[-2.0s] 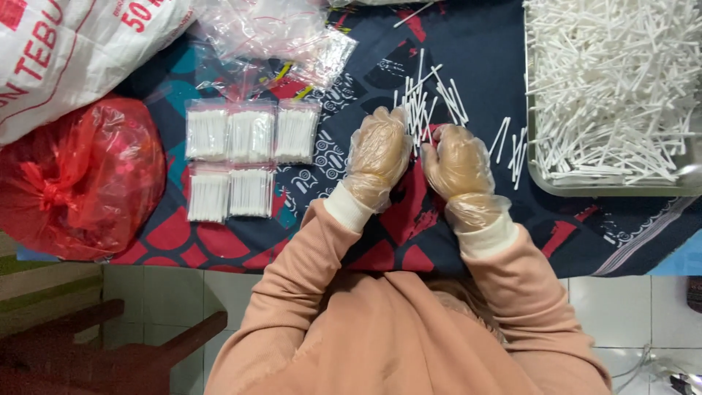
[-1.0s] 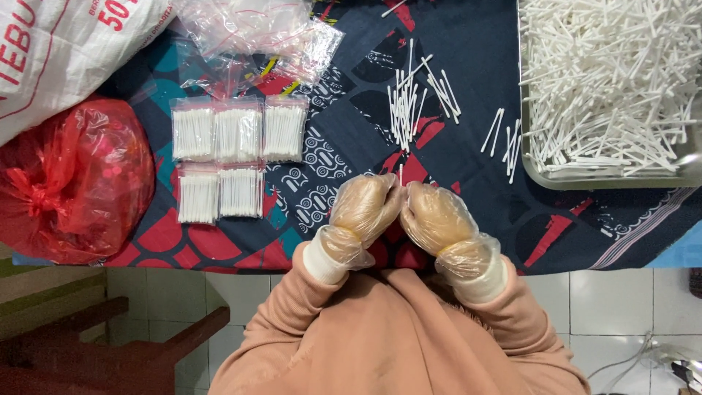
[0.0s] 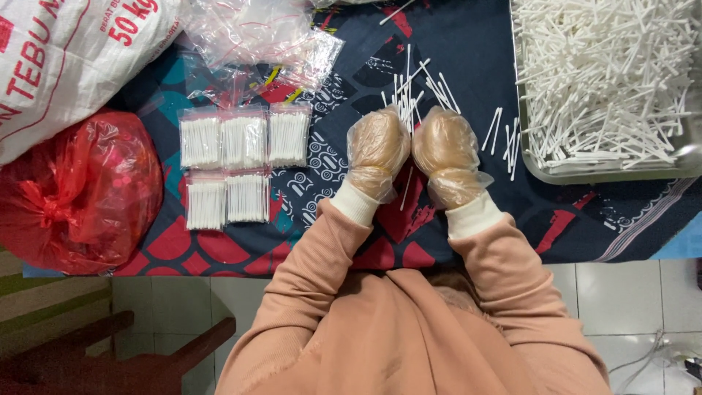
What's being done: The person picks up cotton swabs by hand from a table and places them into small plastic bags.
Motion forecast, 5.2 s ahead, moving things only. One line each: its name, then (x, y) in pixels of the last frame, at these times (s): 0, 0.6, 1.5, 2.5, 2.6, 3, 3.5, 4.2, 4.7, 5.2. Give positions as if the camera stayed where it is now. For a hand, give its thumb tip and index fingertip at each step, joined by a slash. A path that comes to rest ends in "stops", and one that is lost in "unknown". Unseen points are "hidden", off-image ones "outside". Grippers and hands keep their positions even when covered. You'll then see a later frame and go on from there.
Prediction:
white cotton swab: hidden hidden hidden (434, 141) (436, 150) (420, 182) (422, 193) hidden hidden hidden
small bunch of white cotton swabs: (442, 93) (442, 93) (442, 93) (442, 93) (442, 93) (442, 93) (442, 93) (440, 100) (433, 109) hidden
left hand: (404, 124)/(395, 125) (434, 153)/(431, 140) (420, 191)/(401, 197) (423, 160)/(416, 164) (420, 160)/(417, 162) (418, 182)/(411, 184) (419, 184)/(405, 181) (418, 86)/(409, 71) (404, 97)/(409, 97) (406, 126)/(401, 108)
right hand: (423, 123)/(433, 128) (449, 159)/(445, 159) (421, 174)/(425, 164) (430, 138)/(431, 137) (432, 147)/(435, 148) (423, 190)/(423, 186) (426, 190)/(429, 187) (439, 119)/(454, 113) (438, 126)/(443, 130) (439, 123)/(437, 128)

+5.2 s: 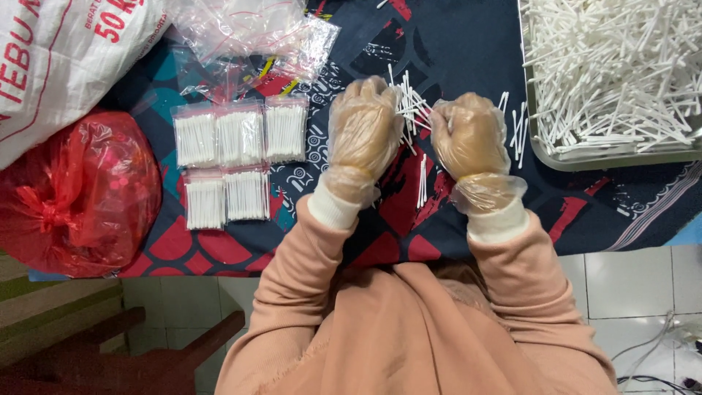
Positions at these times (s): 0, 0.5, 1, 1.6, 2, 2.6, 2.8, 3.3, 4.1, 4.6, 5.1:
white cotton swab: hidden hidden hidden hidden hidden (439, 137) (439, 137) (442, 124) (443, 172) (434, 178) hidden
left hand: (401, 117)/(396, 99) (423, 182)/(415, 186) (418, 174)/(400, 180) (417, 117)/(401, 119) (428, 114)/(421, 126) (416, 177)/(397, 179) (428, 176)/(404, 175) (429, 174)/(412, 170) (426, 177)/(419, 176) (426, 187)/(423, 193) (427, 160)/(418, 155)
right hand: (435, 112)/(434, 117) (426, 191)/(426, 193) (431, 190)/(437, 190) (426, 130)/(424, 125) (431, 125)/(431, 123) (428, 182)/(433, 174) (424, 186)/(428, 175) (437, 141)/(449, 141) (445, 172)/(446, 162) (441, 165)/(447, 155) (440, 151)/(440, 142)

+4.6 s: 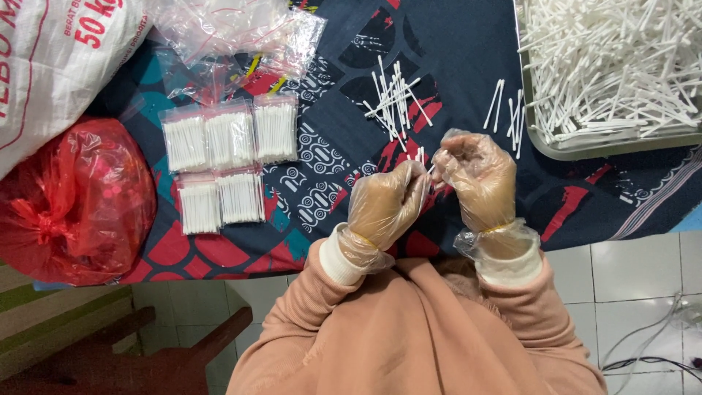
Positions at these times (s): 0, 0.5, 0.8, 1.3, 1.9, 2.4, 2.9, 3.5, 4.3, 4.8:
white cotton swab: (419, 106) (419, 106) (430, 106) (450, 106) hidden hidden hidden hidden hidden hidden
left hand: (424, 177)/(421, 183) (425, 149)/(415, 144) (427, 113)/(430, 104) (433, 101)/(433, 102) (409, 177)/(403, 163) (405, 162)/(399, 162) (403, 132)/(394, 139) (402, 175)/(389, 190) (368, 106)/(360, 104) (375, 138)/(368, 155)
right hand: (439, 154)/(445, 143) (438, 139)/(438, 129) (428, 119)/(434, 114) (464, 110)/(460, 108) (422, 167)/(430, 143) (409, 142)/(414, 133) (407, 135)/(425, 141) (421, 169)/(428, 158) (399, 109)/(393, 93) (399, 132)/(400, 106)

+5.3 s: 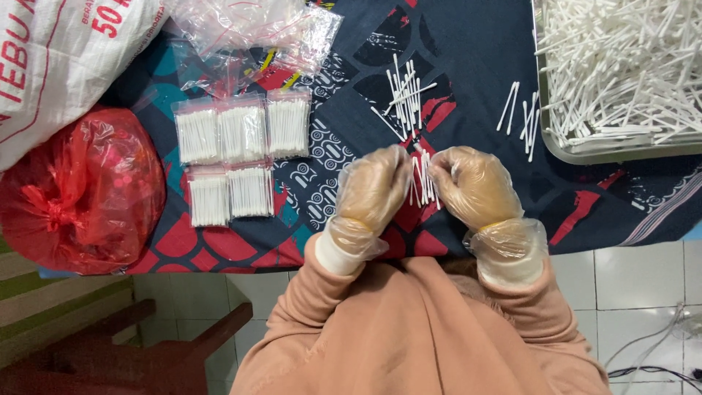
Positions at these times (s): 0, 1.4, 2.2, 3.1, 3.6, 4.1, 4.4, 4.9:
white cotton swab: (387, 123) hidden (404, 181) (405, 181) hidden hidden hidden hidden
white cotton swab: (416, 93) (416, 93) (416, 93) (418, 96) (421, 156) (443, 162) hidden hidden
left hand: (411, 164)/(402, 170) (389, 119)/(380, 128) (398, 176)/(389, 186) (380, 115)/(375, 118) (418, 158)/(404, 161) (409, 168)/(392, 176) (409, 160)/(395, 162) (413, 107)/(398, 92)
right hand: (432, 168)/(432, 168) (394, 123)/(407, 125) (433, 160)/(438, 157) (428, 112)/(438, 76) (426, 157)/(424, 155) (445, 174)/(446, 166) (441, 160)/(441, 157) (419, 114)/(425, 109)

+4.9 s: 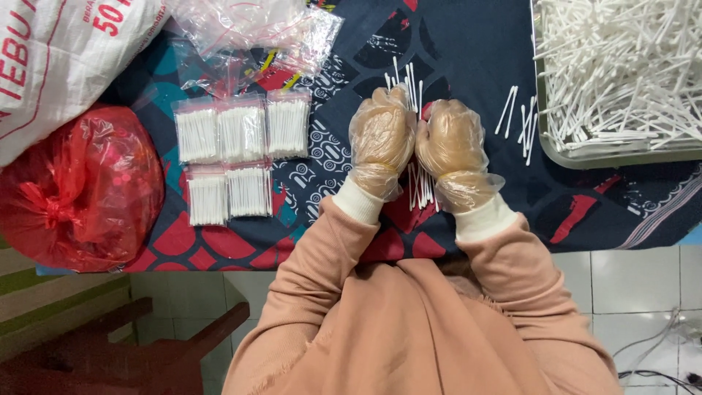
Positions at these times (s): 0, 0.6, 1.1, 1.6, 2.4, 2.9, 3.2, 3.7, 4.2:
white cotton swab: hidden hidden hidden hidden hidden (426, 121) (427, 162) hidden hidden
left hand: (416, 117)/(401, 102) (425, 108)/(430, 83) (442, 157)/(431, 162) (413, 144)/(399, 155) (409, 107)/(399, 92) (420, 105)/(423, 111) (425, 157)/(424, 167) (410, 173)/(397, 183) (411, 106)/(399, 104)
right hand: (422, 123)/(428, 118) (439, 128)/(439, 128) (438, 140)/(437, 129) (431, 134)/(426, 134) (427, 93)/(426, 102) (435, 133)/(430, 130) (421, 176)/(423, 181) (425, 182)/(432, 190) (413, 103)/(419, 100)

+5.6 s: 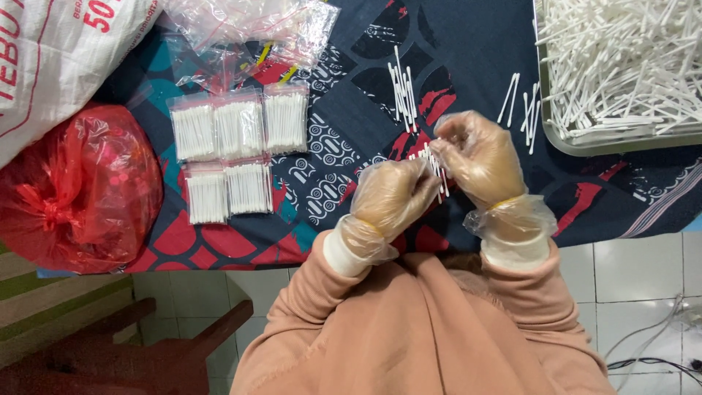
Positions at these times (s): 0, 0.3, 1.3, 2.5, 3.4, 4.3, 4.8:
left hand: (436, 176)/(424, 185) (431, 156)/(410, 169) (417, 102)/(400, 96) (431, 154)/(424, 159) (413, 110)/(400, 104) (426, 119)/(421, 133) (419, 163)/(404, 179)
right hand: (436, 140)/(439, 129) (434, 145)/(435, 138) (418, 89)/(422, 98) (442, 118)/(446, 114) (416, 119)/(424, 112) (425, 155)/(433, 152) (420, 189)/(434, 191)

